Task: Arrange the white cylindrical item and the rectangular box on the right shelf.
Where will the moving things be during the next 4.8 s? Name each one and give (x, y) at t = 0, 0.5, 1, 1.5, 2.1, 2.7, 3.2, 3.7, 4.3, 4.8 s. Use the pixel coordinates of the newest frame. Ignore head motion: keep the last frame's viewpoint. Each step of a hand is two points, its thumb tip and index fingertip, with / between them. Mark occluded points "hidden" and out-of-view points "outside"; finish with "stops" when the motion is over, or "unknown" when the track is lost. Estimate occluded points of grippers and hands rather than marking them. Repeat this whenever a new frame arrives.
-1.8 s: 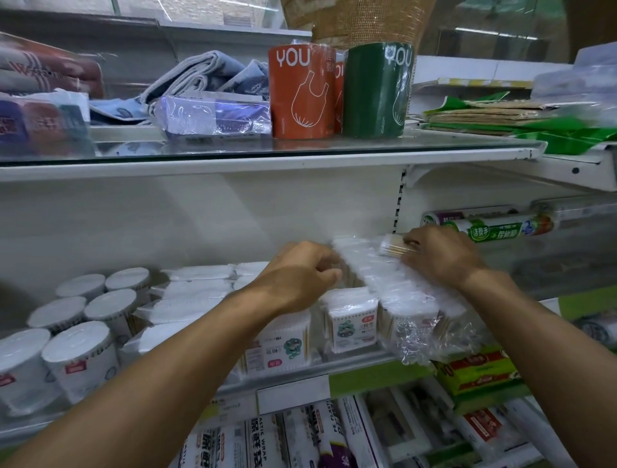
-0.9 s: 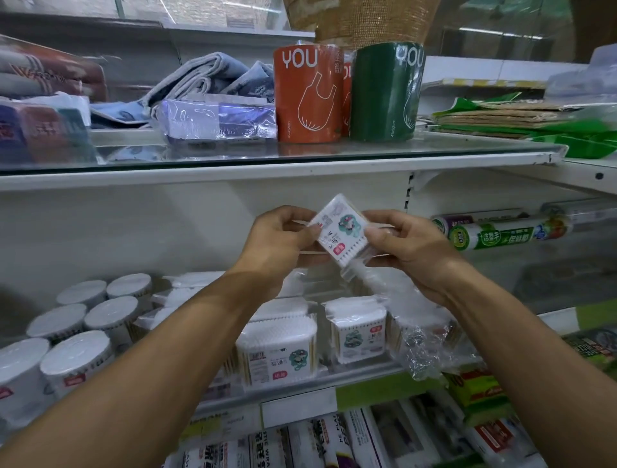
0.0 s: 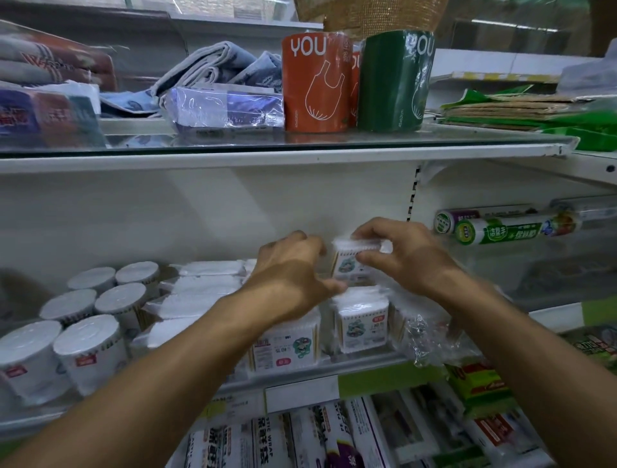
small rectangular pack of cotton swabs: (353, 261) (356, 289) stops
left hand: (349, 278)/(328, 244) (362, 317)/(347, 287) (362, 310)/(350, 289) (359, 316)/(349, 274) (208, 256)/(211, 232) (215, 295)/(210, 267) (216, 291)/(210, 289) (223, 291)/(223, 265) (173, 268)/(186, 268) (39, 259)/(56, 250)
right hand: (359, 252)/(353, 235) (360, 279)/(357, 282) (350, 303)/(339, 265) (354, 316)/(339, 279) (274, 246)/(284, 229) (251, 281)/(269, 274) (245, 282)/(258, 273) (252, 278)/(261, 278) (233, 264)/(240, 267) (109, 258)/(129, 253)

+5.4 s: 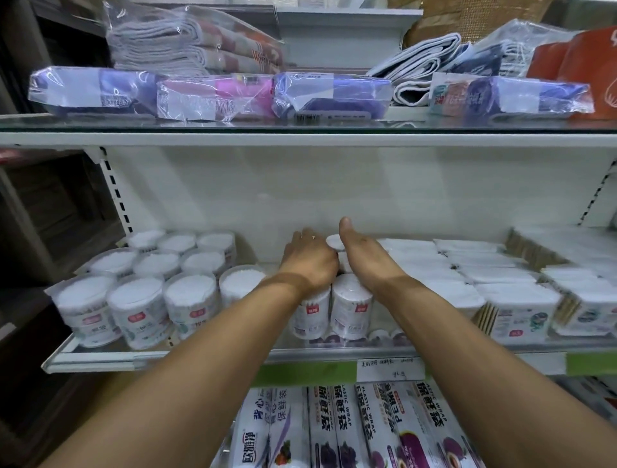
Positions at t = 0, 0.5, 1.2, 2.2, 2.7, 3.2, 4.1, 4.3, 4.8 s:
left hand: (325, 253)/(326, 260) (328, 257)/(328, 270) (322, 256)/(326, 269) (320, 252)/(324, 265) (319, 247)/(324, 255) (242, 225)/(249, 195) (66, 242)/(87, 260) (74, 253)/(100, 266) (103, 254)/(112, 230)
right hand: (342, 216)/(329, 244) (341, 213)/(332, 240) (335, 218)/(338, 260) (352, 199)/(338, 224) (348, 200)/(341, 212) (323, 189)/(319, 192) (206, 260)/(230, 246) (207, 264)/(227, 253) (158, 314)/(189, 246)

